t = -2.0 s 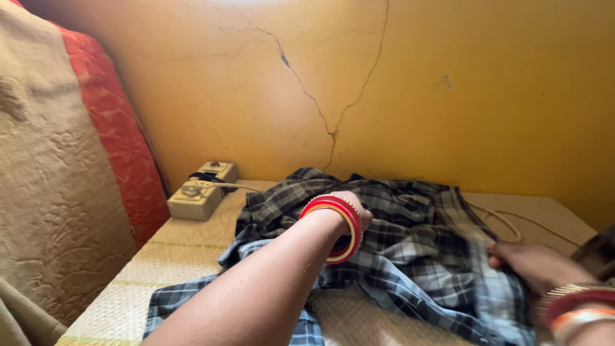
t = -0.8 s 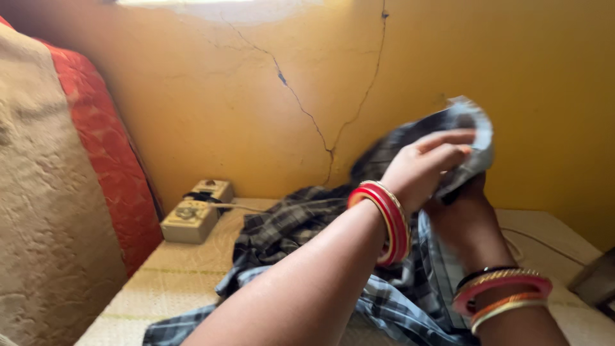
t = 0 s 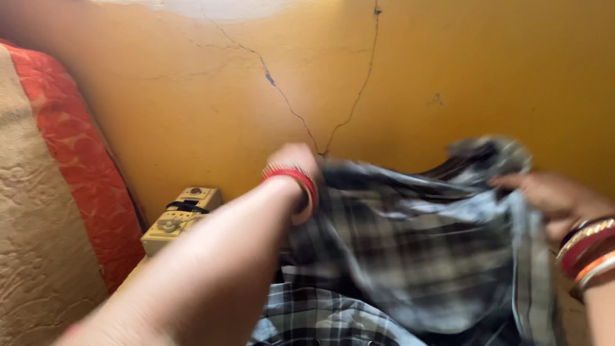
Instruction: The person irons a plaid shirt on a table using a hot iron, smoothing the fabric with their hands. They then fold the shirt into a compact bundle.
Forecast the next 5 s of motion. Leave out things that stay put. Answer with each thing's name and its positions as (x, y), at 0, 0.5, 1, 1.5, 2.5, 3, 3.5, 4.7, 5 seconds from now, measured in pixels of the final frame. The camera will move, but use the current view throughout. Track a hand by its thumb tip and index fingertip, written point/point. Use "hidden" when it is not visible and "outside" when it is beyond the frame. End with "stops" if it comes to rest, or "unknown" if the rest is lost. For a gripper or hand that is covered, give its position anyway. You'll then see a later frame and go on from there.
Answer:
dark plaid shirt: (413, 255) (398, 265) (405, 248) (377, 252) (378, 241) (377, 256) (376, 244) (388, 219) (392, 218)
left hand: (316, 171)/(307, 168) (352, 211)/(332, 174) (303, 181)/(293, 174) (322, 216)/(308, 191) (352, 214)/(334, 185) (356, 234)/(331, 230) (309, 248)/(315, 237) (352, 225)/(333, 213) (359, 296)/(339, 235)
right hand: (494, 177)/(491, 181) (504, 216)/(505, 217) (540, 208)/(527, 181) (429, 215)/(425, 200) (399, 208)/(413, 187) (390, 238)/(399, 235) (426, 244)/(415, 243) (426, 217)/(434, 199) (448, 255)/(471, 239)

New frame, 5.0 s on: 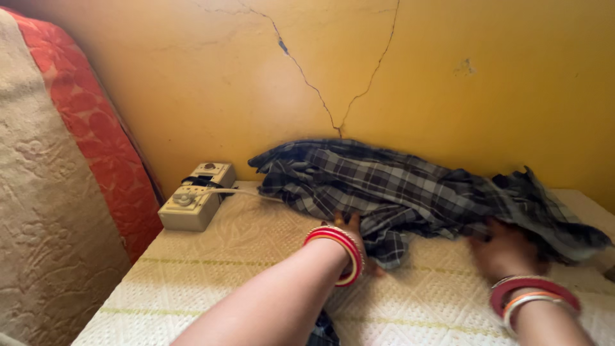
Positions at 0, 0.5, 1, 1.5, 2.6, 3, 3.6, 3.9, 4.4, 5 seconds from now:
dark plaid shirt: (408, 197) (423, 196) (414, 214) (411, 206) (427, 223) (418, 210) (454, 195) (441, 195) (411, 212) (433, 188)
left hand: (373, 276)/(352, 214) (338, 169)/(349, 155) (407, 268)/(359, 252) (409, 251)/(406, 250) (426, 290)/(412, 295) (447, 239)/(463, 249) (350, 158)/(345, 160) (315, 166)/(304, 167) (310, 197)/(296, 195) (260, 157)/(235, 163)
right hand: (468, 236)/(494, 219) (547, 178)/(566, 169) (512, 198)/(507, 190) (480, 219)/(481, 219) (468, 240)/(471, 237) (472, 205)/(474, 209) outside/(602, 178) (521, 208)/(511, 218) (479, 215)/(495, 193) (568, 176)/(562, 167)

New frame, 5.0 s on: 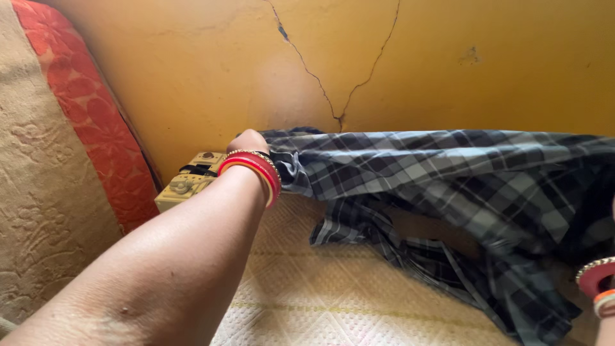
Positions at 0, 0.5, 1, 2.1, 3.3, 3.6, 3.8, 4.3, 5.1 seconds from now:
dark plaid shirt: (442, 183) (418, 208) (420, 210) (415, 208) (443, 212) (439, 210) (449, 192) (441, 174) (428, 210)
left hand: (261, 145)/(235, 151) (298, 157)/(257, 152) (335, 197)/(342, 192) (386, 234)/(387, 209) (357, 211)/(347, 160) (318, 147)/(320, 145) (317, 108)/(304, 108) (295, 105)/(291, 100) (392, 221)/(372, 187)
right hand: (587, 174)/(580, 165) (502, 189)/(499, 178) (515, 213)/(559, 197) (462, 216)/(465, 183) (513, 225)/(552, 202) (551, 215)/(561, 211) (593, 177)/(590, 166) (558, 159)/(554, 146) (546, 258)/(563, 245)

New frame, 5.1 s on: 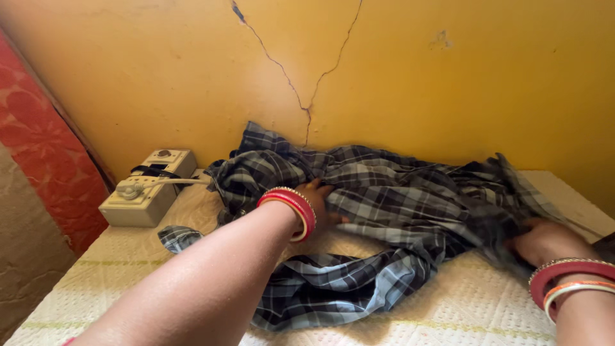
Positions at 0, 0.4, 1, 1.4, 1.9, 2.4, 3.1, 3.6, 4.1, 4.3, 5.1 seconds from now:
dark plaid shirt: (389, 207) (376, 183) (369, 188) (358, 183) (367, 195) (368, 195) (376, 197) (365, 195) (358, 197) (372, 195) (361, 203)
left hand: (349, 222)/(330, 186) (355, 198)/(323, 164) (341, 201)/(326, 180) (380, 284)/(356, 231) (347, 231)/(357, 232) (331, 254)/(338, 237) (303, 326)/(315, 288) (272, 250)/(287, 260) (268, 291)/(274, 263) (262, 284)/(272, 253) (215, 257)/(199, 214)
right hand: (507, 246)/(522, 232) (527, 150)/(542, 125) (415, 219)/(420, 210) (419, 243)/(414, 234) (432, 251)/(421, 242) (391, 229)/(382, 235) (451, 252)/(443, 245) (377, 261)/(375, 260) (437, 226)/(423, 223) (446, 229)/(433, 234) (317, 278)/(322, 345)

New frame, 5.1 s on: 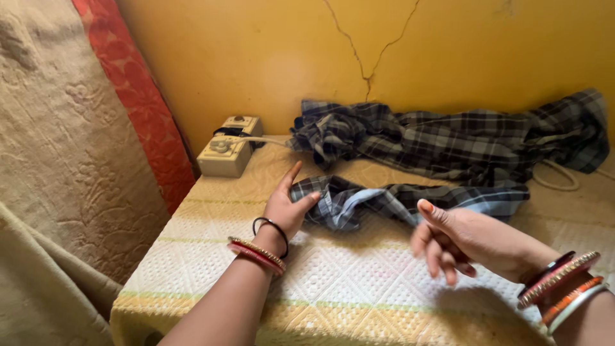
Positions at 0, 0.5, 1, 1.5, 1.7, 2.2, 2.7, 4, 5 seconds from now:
dark plaid shirt: (442, 154) (431, 153) (426, 143) (435, 146) (438, 148) (436, 149) (443, 149) (442, 151) (437, 149)
left hand: (318, 195)/(299, 163) (303, 184)/(308, 169) (309, 194)/(306, 167) (304, 187)/(299, 171) (307, 186)/(297, 162) (278, 178)/(274, 144) (289, 161)/(285, 123) (277, 222)/(290, 194) (311, 214)/(297, 204)
right hand: (422, 199)/(421, 250) (379, 203)/(379, 186) (391, 169)/(384, 143) (415, 180)/(416, 165) (412, 191)/(414, 170) (467, 140)/(464, 141) (391, 200)/(398, 160) (407, 258)/(418, 201) (445, 212)/(449, 185)

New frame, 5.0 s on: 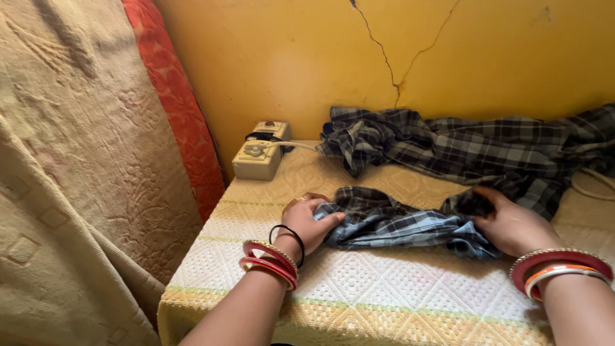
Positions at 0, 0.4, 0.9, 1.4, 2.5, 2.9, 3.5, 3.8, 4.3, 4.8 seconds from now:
dark plaid shirt: (466, 159) (472, 160) (466, 156) (468, 159) (454, 164) (450, 161) (446, 162) stops
left hand: (341, 218)/(325, 208) (334, 224)/(326, 214) (332, 216)/(323, 213) (338, 212)/(325, 218) (322, 217)/(326, 214) (327, 221)/(325, 211) (327, 227)/(328, 217) (327, 226)/(332, 217) (333, 239)/(335, 228) (329, 221)/(333, 214)
right hand: (472, 221)/(476, 194) (449, 210)/(449, 189) (481, 181)/(480, 187) (515, 214)/(521, 203) (336, 246)/(335, 236) (339, 232)/(341, 216) (344, 227)/(335, 216) (337, 233)/(331, 222) (343, 225)/(341, 214) (351, 213)/(347, 205)

